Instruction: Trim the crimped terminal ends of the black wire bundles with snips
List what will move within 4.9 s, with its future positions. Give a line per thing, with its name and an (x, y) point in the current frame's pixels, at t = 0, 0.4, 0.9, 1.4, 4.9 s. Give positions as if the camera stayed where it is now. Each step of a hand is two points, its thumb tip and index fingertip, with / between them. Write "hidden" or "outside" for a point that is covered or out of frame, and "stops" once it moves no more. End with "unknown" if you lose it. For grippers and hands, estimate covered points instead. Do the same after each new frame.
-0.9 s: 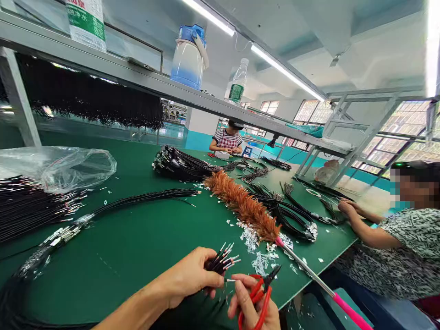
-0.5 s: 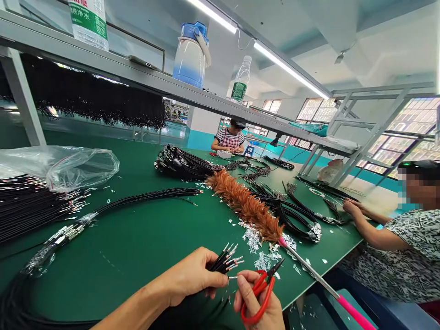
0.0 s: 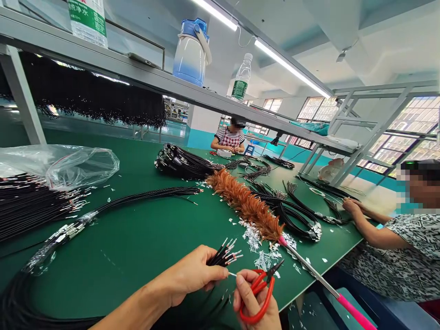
red-handled snips: (261, 289) (262, 286) (260, 280) (261, 280) (272, 292)
left hand: (229, 275)/(222, 276) (230, 276)/(221, 277) (230, 276)/(220, 278) (230, 270)/(222, 272) (231, 288)/(225, 295)
right hand: (239, 272)/(236, 275) (238, 270)/(237, 275) (240, 267)/(236, 275) (241, 264)/(237, 269) (249, 287)/(243, 287)

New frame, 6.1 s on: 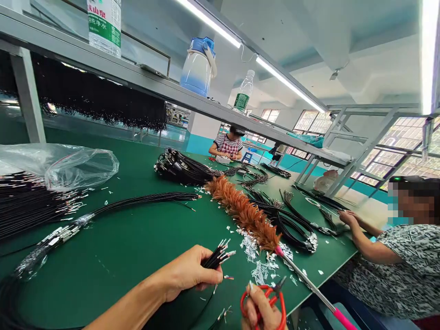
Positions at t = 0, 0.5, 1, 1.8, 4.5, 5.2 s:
red-handled snips: (268, 303) (244, 297) (246, 291) (242, 301) hidden (258, 299)
left hand: (225, 281)/(220, 280) (223, 278)/(221, 274) (224, 275)/(223, 271) (224, 275)/(221, 269) (227, 283)/(223, 282) (228, 282)/(223, 285)
right hand: (248, 280)/(251, 317) (224, 282)/(220, 276) (224, 281)/(214, 277) (219, 282)/(212, 284) unknown

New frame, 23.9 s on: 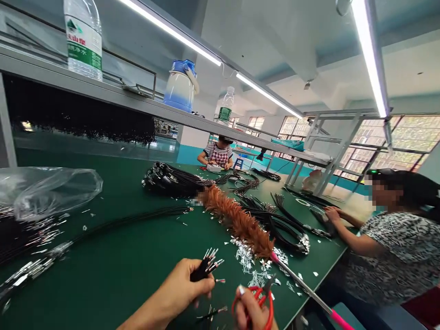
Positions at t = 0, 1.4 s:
left hand: (219, 285)/(215, 288) (215, 279)/(211, 279)

